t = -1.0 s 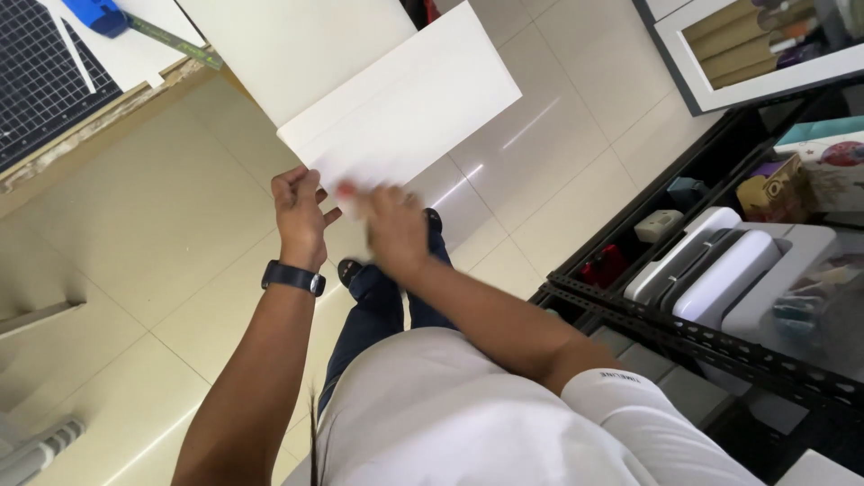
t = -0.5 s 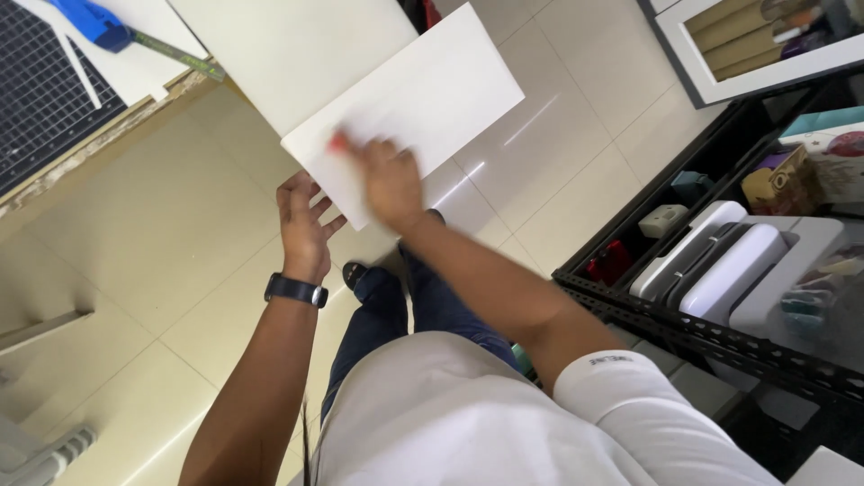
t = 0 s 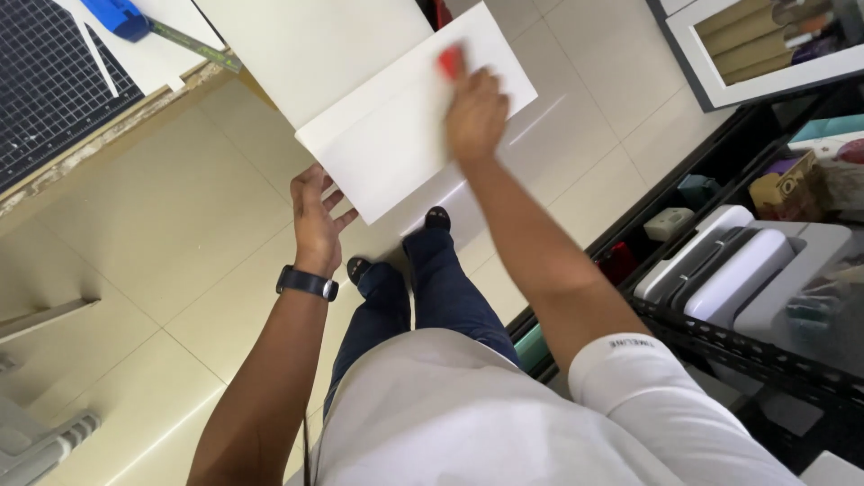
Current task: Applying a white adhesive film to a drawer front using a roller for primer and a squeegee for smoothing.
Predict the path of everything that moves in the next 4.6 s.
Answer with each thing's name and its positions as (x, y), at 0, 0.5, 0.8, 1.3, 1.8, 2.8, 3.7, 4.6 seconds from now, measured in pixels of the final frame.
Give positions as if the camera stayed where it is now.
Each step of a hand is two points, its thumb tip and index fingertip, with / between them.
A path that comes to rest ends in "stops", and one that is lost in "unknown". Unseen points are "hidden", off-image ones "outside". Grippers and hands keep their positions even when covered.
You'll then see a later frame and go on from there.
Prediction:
white drawer front panel: (416, 113) (420, 123) (419, 116) (420, 116) (370, 153) (381, 145) stops
red squeegee: (451, 62) (472, 67) (481, 88) (526, 67) (474, 125) (485, 119) (455, 67) (499, 145)
left hand: (316, 174)/(323, 173) (317, 172)/(323, 170) (318, 168)/(322, 168) (350, 180)/(324, 170) (419, 157)/(432, 125) (470, 163)/(445, 105) (472, 161)/(445, 102) (449, 87)/(476, 76)
right hand: (457, 107)/(462, 72) (467, 104)/(473, 70) (479, 131)/(480, 101) (531, 95)/(536, 55) (475, 137)/(477, 111) (500, 111)/(479, 108) (480, 71)/(460, 63) (501, 152)/(496, 123)

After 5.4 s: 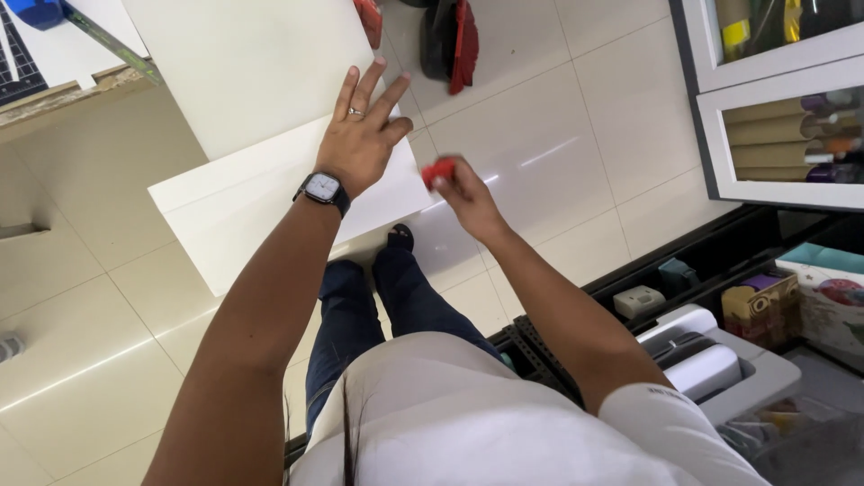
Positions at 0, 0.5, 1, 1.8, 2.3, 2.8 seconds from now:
red squeegee: (437, 173) (435, 127) (405, 182) (414, 193) (402, 173) (260, 53)
left hand: (394, 124)/(405, 125) (392, 145)/(388, 107) (385, 217)/(374, 177) (382, 218)/(374, 179) (383, 218)/(375, 178) (376, 241)/(361, 196)
right hand: (434, 173)/(432, 168) (441, 139)/(435, 106) (431, 170)/(401, 161) (436, 185)/(408, 180) (428, 173)/(400, 164) (285, 51)/(258, 7)

